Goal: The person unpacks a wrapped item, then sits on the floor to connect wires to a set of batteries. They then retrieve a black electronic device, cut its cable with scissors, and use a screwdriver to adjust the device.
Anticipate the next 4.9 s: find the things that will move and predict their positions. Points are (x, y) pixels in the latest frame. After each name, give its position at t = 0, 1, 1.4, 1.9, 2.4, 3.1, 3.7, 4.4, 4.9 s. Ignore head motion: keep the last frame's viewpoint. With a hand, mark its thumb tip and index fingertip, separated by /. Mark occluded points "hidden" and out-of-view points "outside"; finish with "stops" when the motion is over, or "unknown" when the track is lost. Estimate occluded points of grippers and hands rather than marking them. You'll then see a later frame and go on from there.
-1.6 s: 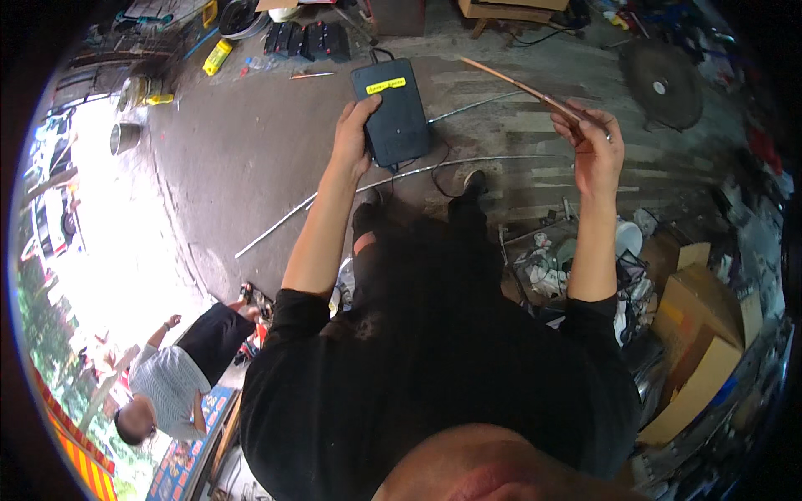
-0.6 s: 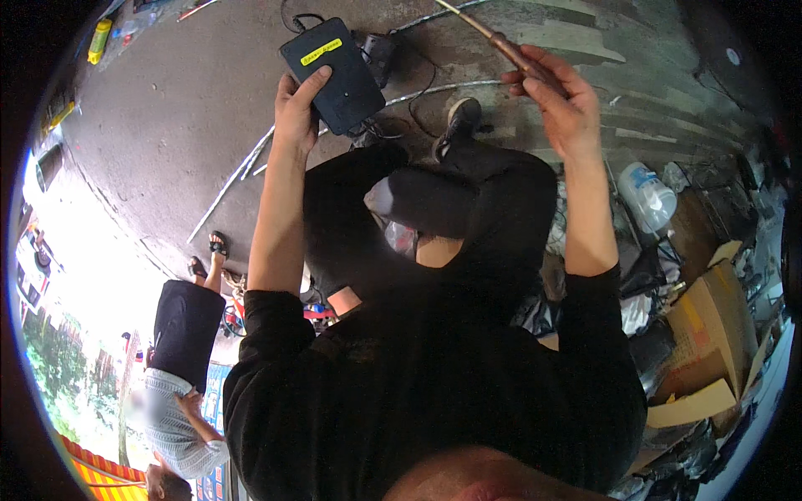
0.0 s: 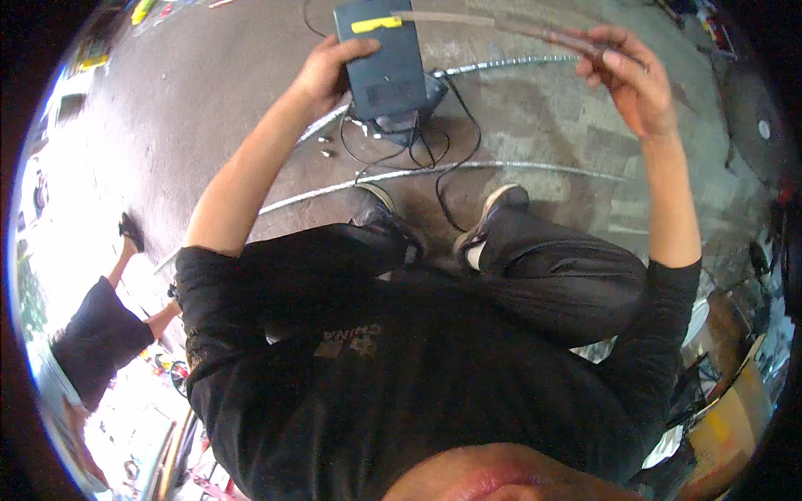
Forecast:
black charger with yellow label: (381, 56) (418, 133) (416, 145) (417, 142) (418, 142) (421, 142) (417, 138) stops
screwdriver with brown handle: (520, 28) (451, 98) (452, 123) (462, 114) (422, 154) (410, 146) (404, 133) (394, 129) (386, 133)
left hand: (372, 46)/(373, 42) (408, 121)/(417, 118) (411, 138)/(411, 133) (397, 111)/(408, 126) (404, 111)/(407, 130) (407, 110)/(406, 128) (402, 109)/(405, 124) (395, 103)/(405, 113) (396, 103)/(408, 112)
right hand: (613, 57)/(586, 32) (461, 81)/(469, 59) (465, 115)/(469, 97) (481, 95)/(486, 88) (431, 169)/(430, 145) (409, 155)/(414, 125) (415, 123)/(398, 111) (356, 85)/(370, 85) (369, 118)/(340, 94)

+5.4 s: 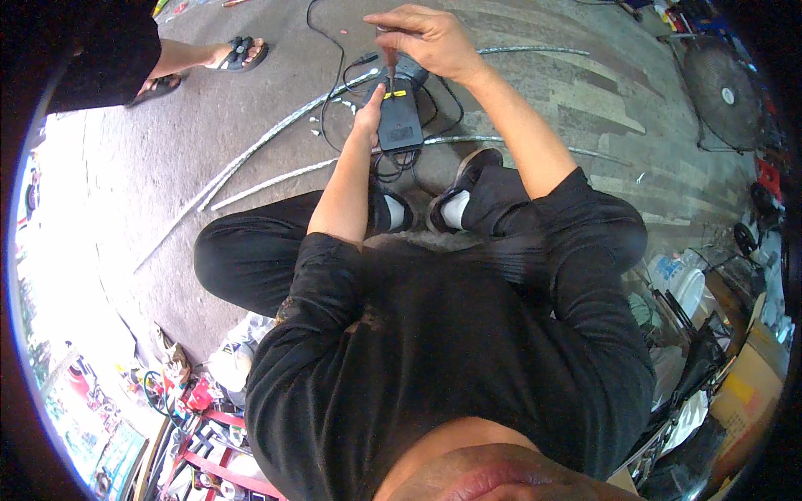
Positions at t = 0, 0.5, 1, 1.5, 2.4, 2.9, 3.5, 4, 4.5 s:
right hand: (379, 41)/(369, 24) (378, 46)/(372, 27) (374, 46)/(368, 31) (381, 40)/(365, 29) (381, 33)/(374, 20) (386, 31)/(374, 13) stops

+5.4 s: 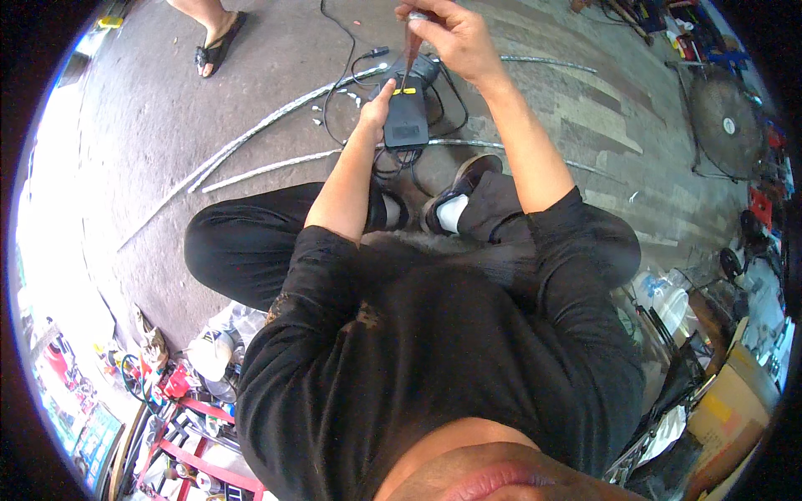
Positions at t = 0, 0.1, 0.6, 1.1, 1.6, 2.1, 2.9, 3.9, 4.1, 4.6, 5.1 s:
screwdriver with brown handle: (411, 54) (414, 52) (407, 52) (417, 55) (413, 52) (414, 50) (411, 51) (412, 55) (409, 55) (430, 51) (430, 74)
right hand: (410, 21)/(402, 4) (414, 20)/(407, 6) (406, 14)/outside (413, 17)/outside (413, 13)/(407, 1) (413, 17)/(406, 7) (410, 18)/outside (400, 27)/(401, 7) (404, 25)/outside (446, 26)/(427, 0) (444, 47)/(431, 23)

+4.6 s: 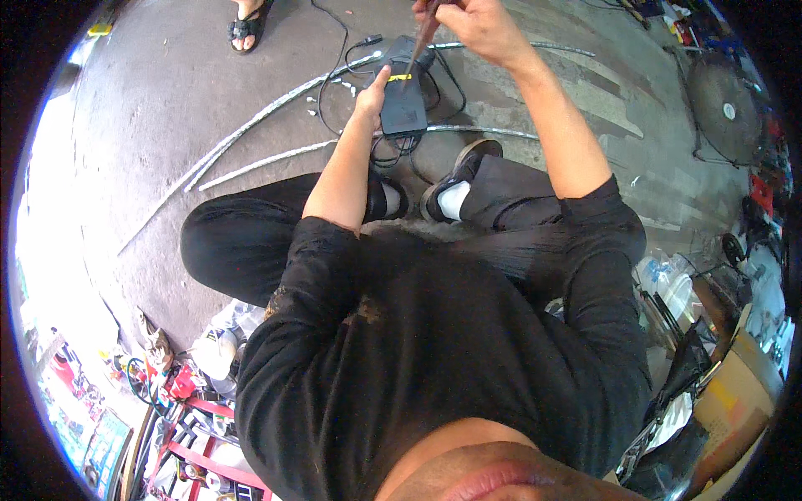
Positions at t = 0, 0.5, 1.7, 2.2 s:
screwdriver with brown handle: (422, 38) (424, 62) (415, 93) (408, 65)
right hand: (438, 12)/outside (437, 34)/(423, 9) (432, 85)/(417, 81) (373, 49)/(381, 56)

